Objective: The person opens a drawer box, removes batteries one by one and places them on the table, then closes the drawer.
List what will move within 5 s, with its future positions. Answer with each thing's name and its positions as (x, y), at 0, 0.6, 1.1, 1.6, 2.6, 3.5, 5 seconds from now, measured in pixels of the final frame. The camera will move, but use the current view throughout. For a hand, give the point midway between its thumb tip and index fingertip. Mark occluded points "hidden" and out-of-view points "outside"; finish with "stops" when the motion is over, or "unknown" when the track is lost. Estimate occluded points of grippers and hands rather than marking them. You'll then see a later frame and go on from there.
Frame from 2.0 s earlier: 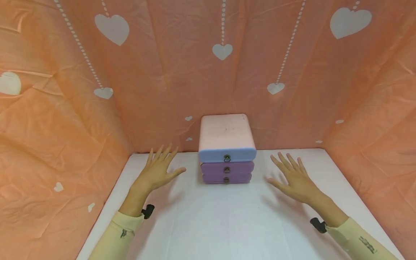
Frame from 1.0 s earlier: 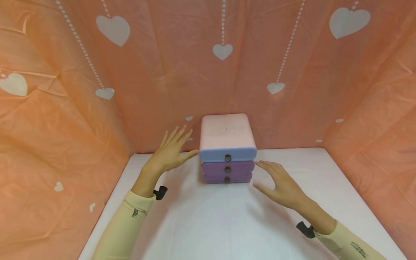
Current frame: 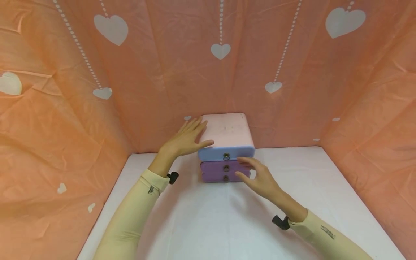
left hand: (207, 132) (215, 130) stops
right hand: (234, 167) (230, 165) (228, 165) (225, 165) stops

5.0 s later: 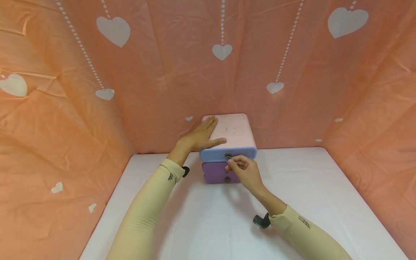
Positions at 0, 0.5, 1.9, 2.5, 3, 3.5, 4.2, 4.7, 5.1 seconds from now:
light blue drawer with ring pull: (228, 153) (228, 155) (230, 164) (230, 169) (231, 172) (231, 175) (231, 178) (231, 181) (231, 183)
right hand: (226, 163) (226, 163) (227, 176) (228, 181) (229, 185) (229, 189) (229, 194) (229, 197) (229, 199)

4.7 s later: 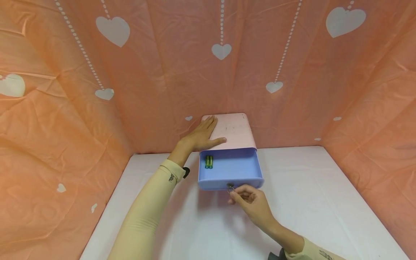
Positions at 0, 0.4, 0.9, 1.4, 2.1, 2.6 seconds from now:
light blue drawer with ring pull: (231, 180) (231, 182) (231, 184) (232, 187) stops
right hand: (229, 196) (229, 198) (230, 200) (231, 203) stops

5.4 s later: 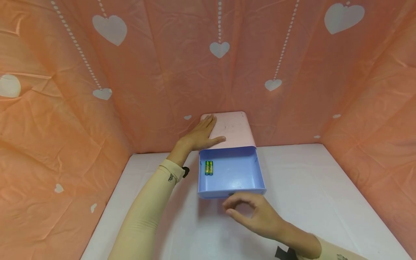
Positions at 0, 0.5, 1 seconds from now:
right hand: (224, 210) (222, 191) (220, 173)

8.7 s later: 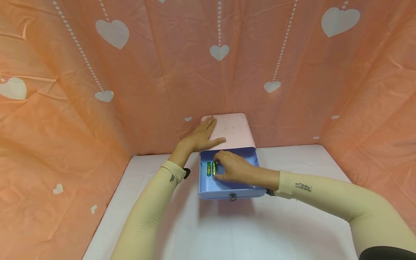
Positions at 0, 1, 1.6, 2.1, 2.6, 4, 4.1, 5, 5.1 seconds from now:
green and yellow battery: (214, 169) (221, 165) (236, 159) (251, 155) (264, 155) (274, 171) (274, 171) (272, 175) (272, 176)
right hand: (211, 170) (220, 167) (234, 162) (250, 158) (263, 158) (272, 173) (272, 173) (271, 177) (271, 177)

